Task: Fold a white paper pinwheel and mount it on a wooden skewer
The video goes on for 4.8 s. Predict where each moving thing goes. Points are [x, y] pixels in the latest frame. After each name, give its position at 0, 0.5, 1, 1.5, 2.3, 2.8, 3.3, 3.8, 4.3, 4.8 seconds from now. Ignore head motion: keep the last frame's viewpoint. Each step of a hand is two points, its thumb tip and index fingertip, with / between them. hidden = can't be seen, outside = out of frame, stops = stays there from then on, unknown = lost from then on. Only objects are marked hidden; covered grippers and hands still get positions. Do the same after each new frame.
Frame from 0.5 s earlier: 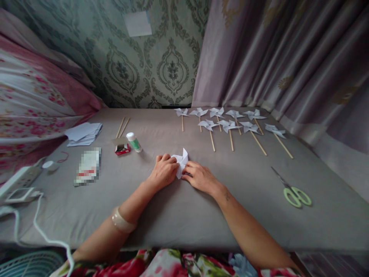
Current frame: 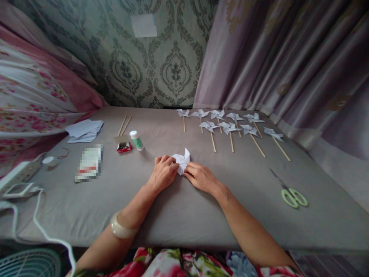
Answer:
right hand: [184, 174]/[184, 176] [185, 173]/[185, 176] [186, 171]/[185, 174] [187, 166]/[186, 169] stops

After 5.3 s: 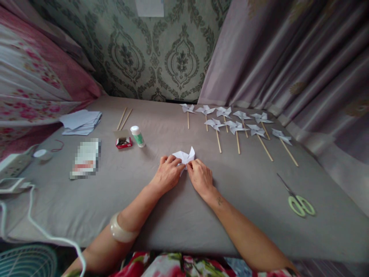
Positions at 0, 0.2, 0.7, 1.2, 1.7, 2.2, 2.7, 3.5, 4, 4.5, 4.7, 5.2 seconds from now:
left hand: [182, 169]/[185, 168] [181, 169]/[185, 168] [182, 171]/[185, 168] [180, 170]/[181, 172] [171, 161]/[176, 160] [168, 157]/[173, 156] [167, 159]/[172, 157] [137, 146]/[142, 142] [119, 141]/[121, 141] [125, 140]/[125, 143] [124, 138]/[124, 143] [179, 162]/[182, 161]
right hand: [189, 165]/[188, 167] [192, 163]/[188, 163] [189, 169]/[184, 164] [186, 165]/[187, 170] [189, 163]/[186, 165] [194, 162]/[187, 160] [188, 165]/[185, 167] [196, 162]/[188, 161] [203, 165]/[197, 163] [205, 163]/[199, 160] [199, 166]/[194, 164] [188, 167]/[187, 168]

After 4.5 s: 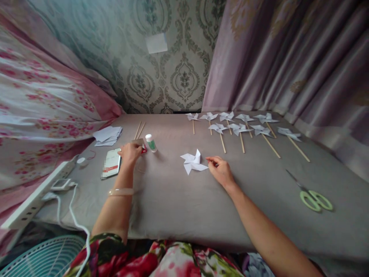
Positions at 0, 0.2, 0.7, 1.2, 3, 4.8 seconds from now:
left hand: [141, 147]/[140, 149] [140, 145]/[140, 149] [187, 162]/[189, 162] [188, 165]/[191, 164] unknown
right hand: [210, 162]/[204, 160] [204, 165]/[200, 163] [195, 166]/[194, 168] [195, 165]/[194, 165] [197, 166]/[191, 166] [195, 166]/[192, 169]

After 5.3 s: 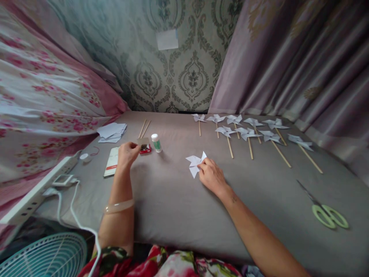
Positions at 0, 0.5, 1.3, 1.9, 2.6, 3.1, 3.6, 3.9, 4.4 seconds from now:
white paper pinwheel: [196, 164] [199, 165] [203, 165] [202, 165] [199, 157] [202, 150] [205, 149] [204, 153] [202, 155]
small metal pin: [141, 145] [190, 160] hidden hidden hidden hidden hidden hidden hidden
left hand: [140, 147]/[140, 148] [191, 160]/[189, 162] [203, 162]/[202, 165] [192, 159]/[197, 157] [193, 152]/[188, 151] [197, 153]/[191, 147] [199, 157]/[197, 148] [199, 155]/[201, 152] [202, 156]/[199, 157]
right hand: [202, 169]/[197, 170] [208, 160]/[203, 159] [204, 163]/[202, 163] [214, 157]/[212, 156] [212, 155]/[212, 156] [213, 157]/[212, 158] [212, 157]/[211, 158] [215, 159]/[213, 160] [219, 156]/[218, 157]

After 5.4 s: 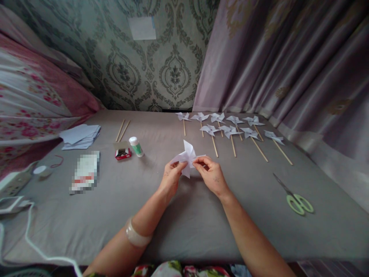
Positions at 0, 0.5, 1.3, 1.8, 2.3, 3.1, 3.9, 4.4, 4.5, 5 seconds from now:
white paper pinwheel: [188, 159] [190, 160] [191, 159] [191, 159] [192, 159] [194, 157] [193, 158] [196, 161] stops
right hand: [194, 163]/[193, 164] [195, 163]/[192, 164] [195, 163]/[193, 164] [195, 163]/[193, 164] [195, 163]/[193, 165] [194, 163]/[193, 164] [193, 163]/[197, 154] [192, 164]/[190, 161] stops

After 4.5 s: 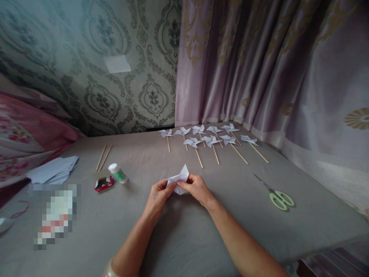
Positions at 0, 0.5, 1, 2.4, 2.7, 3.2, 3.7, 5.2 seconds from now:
left hand: [179, 183]/[179, 183] [178, 183]/[179, 183] [178, 184]/[178, 183] [176, 182]/[177, 179] [176, 182]/[177, 179] [175, 181]/[178, 180] [174, 180]/[175, 180] [173, 178]/[172, 177]
right hand: [176, 182]/[176, 179] [176, 183]/[175, 180] [176, 183]/[176, 181] [180, 181]/[178, 182] [179, 181]/[178, 182] [179, 183]/[178, 184] [183, 180]/[184, 181] [177, 186]/[176, 186]

